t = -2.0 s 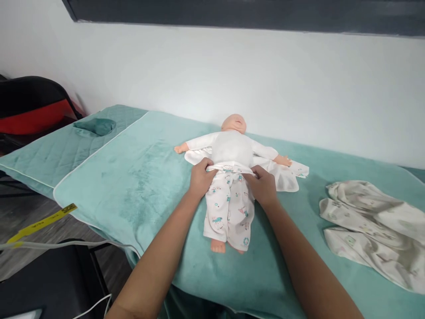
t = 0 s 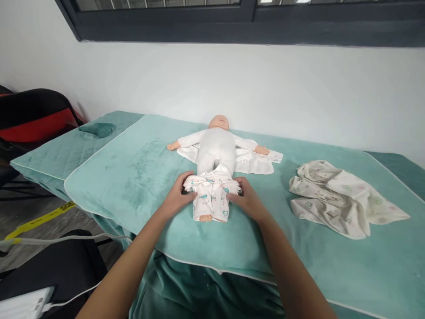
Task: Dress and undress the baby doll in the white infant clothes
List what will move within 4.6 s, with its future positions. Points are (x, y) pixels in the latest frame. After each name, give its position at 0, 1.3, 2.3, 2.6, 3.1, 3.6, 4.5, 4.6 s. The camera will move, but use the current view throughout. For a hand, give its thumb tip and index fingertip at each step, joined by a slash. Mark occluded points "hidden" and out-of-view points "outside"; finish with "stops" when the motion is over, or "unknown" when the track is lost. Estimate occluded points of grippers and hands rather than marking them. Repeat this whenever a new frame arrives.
white baby pants with teal print: (212, 195) (216, 194) (218, 267) (211, 221) (252, 221) (243, 256) (206, 167) (201, 171)
left hand: (198, 193)/(194, 174) (211, 210)/(204, 185) (191, 294)/(188, 274) (196, 213)/(181, 206) unknown
right hand: (226, 196)/(232, 187) (225, 211)/(227, 196) outside/(246, 270) (240, 222)/(249, 202) unknown

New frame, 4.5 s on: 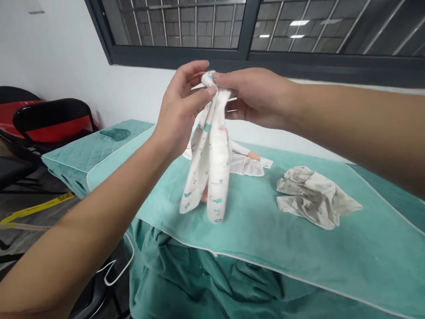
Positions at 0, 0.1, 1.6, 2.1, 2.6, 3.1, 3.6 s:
baby doll: (236, 149) (236, 149) hidden hidden (172, 137) stops
white baby pants with teal print: (211, 151) (207, 154) (190, 173) (190, 173) (190, 173) (193, 184) (185, 185)
white baby shirt with teal print: (246, 165) (246, 165) (246, 165) (246, 165) (246, 165) (232, 164) (222, 180)
left hand: (213, 97)/(209, 69) (218, 106)/(208, 67) unknown

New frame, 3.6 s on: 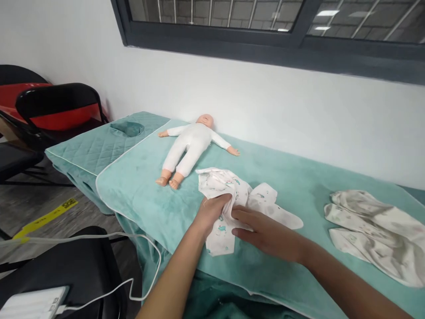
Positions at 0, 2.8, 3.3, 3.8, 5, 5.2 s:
cream baby shirt with faint print: (392, 226) (392, 226) (386, 234) (381, 168) (267, 193) (264, 196)
right hand: (235, 231)/(235, 232) outside outside/(419, 235) outside (304, 202)/(284, 195) (314, 179)/(294, 185)

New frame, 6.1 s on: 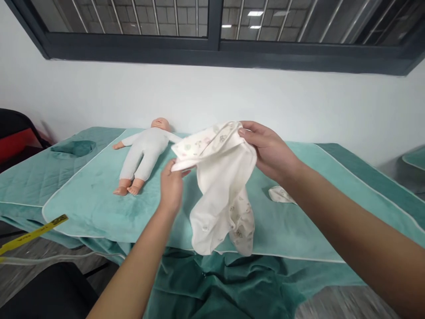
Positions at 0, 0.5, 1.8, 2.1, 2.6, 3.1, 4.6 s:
cream baby shirt with faint print: (220, 182) (219, 206) (211, 180) (214, 188) (211, 194) (210, 191) (212, 176)
left hand: (184, 167)/(187, 160) (209, 162)/(210, 144) (165, 159)/(159, 157) (177, 161)/(174, 158) (202, 178)/(199, 169) (198, 174)/(194, 162) (205, 166)/(199, 158)
right hand: (238, 133)/(235, 131) (216, 165)/(201, 153) (267, 161)/(260, 162) (243, 163)/(243, 160) (215, 178)/(219, 169) (214, 175)/(216, 169) (218, 165)/(222, 158)

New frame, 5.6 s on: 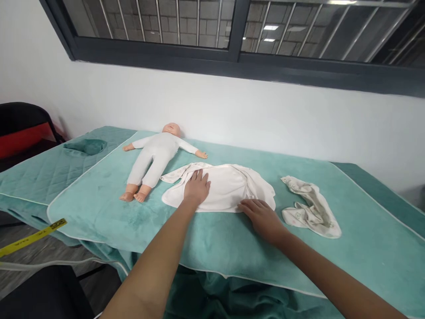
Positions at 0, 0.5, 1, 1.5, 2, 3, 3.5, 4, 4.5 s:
left hand: (209, 183)/(207, 174) (209, 183)/(207, 175) (208, 183)/(207, 175) (208, 182)/(208, 176) (208, 182)/(208, 176) (200, 181)/(206, 177) (172, 180)/(176, 174) (161, 167)/(161, 159) (178, 186)/(176, 184)
right hand: (250, 214)/(238, 208) (261, 213)/(257, 217) (273, 193)/(272, 190) (281, 180)/(281, 173) (252, 180)/(253, 174) (224, 185)/(222, 179) (185, 178)/(191, 181) (199, 172)/(198, 176) (199, 176)/(196, 169)

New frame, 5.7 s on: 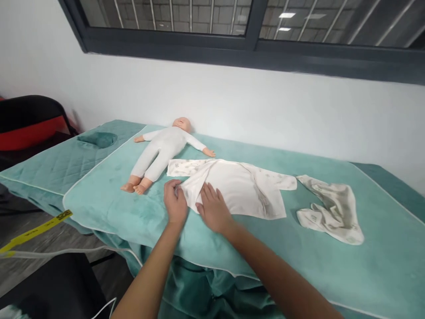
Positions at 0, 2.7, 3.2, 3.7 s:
baby doll: (167, 144) (224, 162) (246, 182) (243, 183)
cream baby shirt with faint print: (231, 188) (254, 179) (254, 179) (214, 193)
left hand: (178, 190)/(181, 184) (211, 171)/(207, 157) (233, 185)/(229, 179) (213, 184)/(218, 179)
right hand: (198, 205)/(200, 189) (223, 126)/(223, 130) (249, 154)/(254, 149) (203, 169)/(204, 167)

